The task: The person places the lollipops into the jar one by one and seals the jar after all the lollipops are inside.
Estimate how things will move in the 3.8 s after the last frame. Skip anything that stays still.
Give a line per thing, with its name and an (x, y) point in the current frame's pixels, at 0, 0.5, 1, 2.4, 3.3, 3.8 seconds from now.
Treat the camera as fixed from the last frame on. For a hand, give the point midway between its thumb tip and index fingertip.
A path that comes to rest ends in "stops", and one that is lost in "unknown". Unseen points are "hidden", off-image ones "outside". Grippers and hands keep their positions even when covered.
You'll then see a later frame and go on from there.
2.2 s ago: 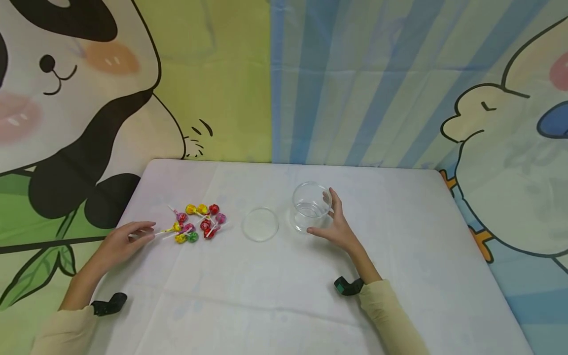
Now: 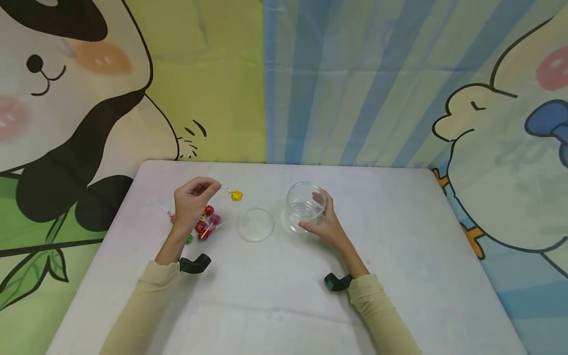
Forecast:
yellow lollipop: (236, 195) (291, 196) (302, 207) stops
left hand: (214, 184) (272, 184) (300, 200) (289, 206) (189, 249) (153, 241)

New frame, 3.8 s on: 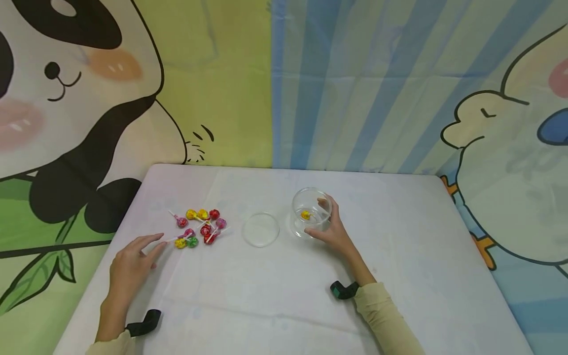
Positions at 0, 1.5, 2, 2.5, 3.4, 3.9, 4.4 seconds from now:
pink lollipop: (189, 234) (182, 226) (192, 225) (237, 210) (294, 206) (307, 217) (308, 214)
left hand: (159, 243) (150, 229) (167, 221) (213, 207) (279, 200) (298, 212) (306, 207)

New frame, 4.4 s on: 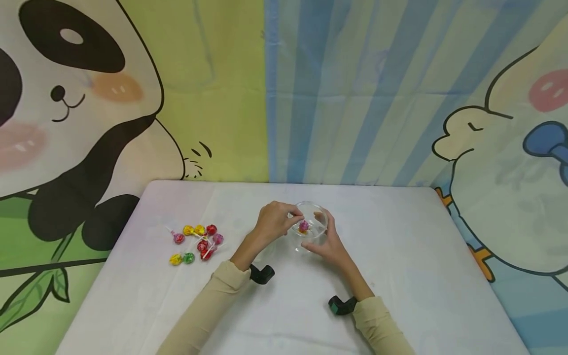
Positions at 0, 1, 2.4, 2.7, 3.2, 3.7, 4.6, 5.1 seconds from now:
red lollipop: (206, 254) (206, 254) hidden hidden (226, 250) (270, 219) (314, 229) (310, 235)
left hand: (301, 219) (304, 220) (223, 243) (220, 242) (217, 250) (251, 231) (312, 224) (307, 228)

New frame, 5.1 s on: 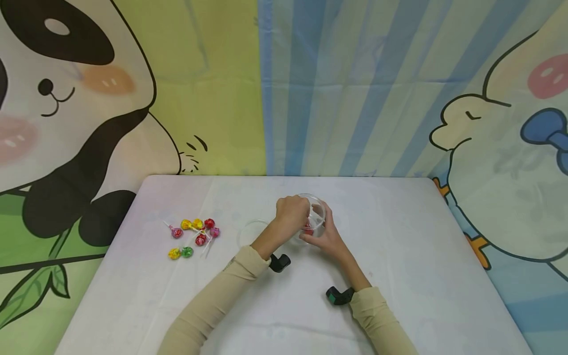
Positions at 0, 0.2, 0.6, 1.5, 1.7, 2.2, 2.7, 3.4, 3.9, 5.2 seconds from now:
green lollipop: (186, 251) (186, 251) (186, 251) (186, 251) (186, 251) (184, 251) (183, 242) (242, 214) (296, 211) (315, 226)
yellow lollipop: (174, 253) (174, 253) (174, 253) (174, 253) (174, 253) (174, 253) (187, 263) (213, 278) stops
left hand: (305, 221) (305, 221) (286, 218) (178, 236) (175, 239) (169, 241) (170, 241) (219, 224) (277, 214) (276, 212)

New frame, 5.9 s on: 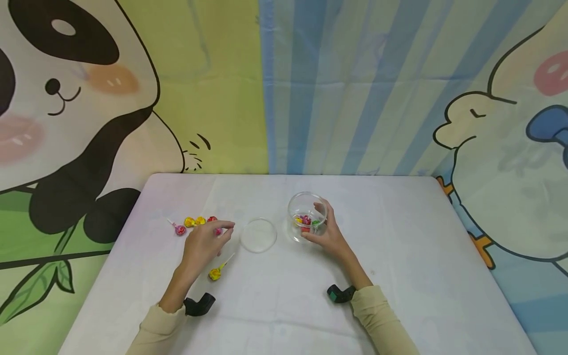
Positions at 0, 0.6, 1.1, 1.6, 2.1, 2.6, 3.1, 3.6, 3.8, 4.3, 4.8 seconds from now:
yellow lollipop: (215, 274) (215, 274) (216, 277) (223, 270) (217, 275) (249, 238) (298, 208) (315, 215) (313, 218) stops
left hand: (230, 230) (230, 258) (230, 254) (221, 255) (203, 276) (227, 243) (280, 205) (307, 210) (308, 212) (321, 213) (314, 206)

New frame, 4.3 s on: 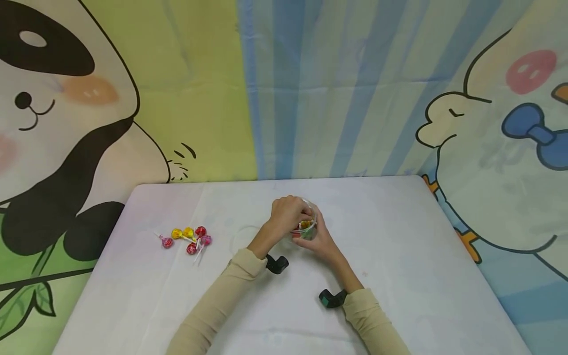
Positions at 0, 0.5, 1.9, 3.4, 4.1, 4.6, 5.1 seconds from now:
pink lollipop: (167, 243) (167, 243) (167, 242) (265, 206) (296, 219) (299, 224) (298, 226)
left hand: (310, 217) (303, 211) (150, 238) (241, 208) (280, 209) (294, 215) (297, 221)

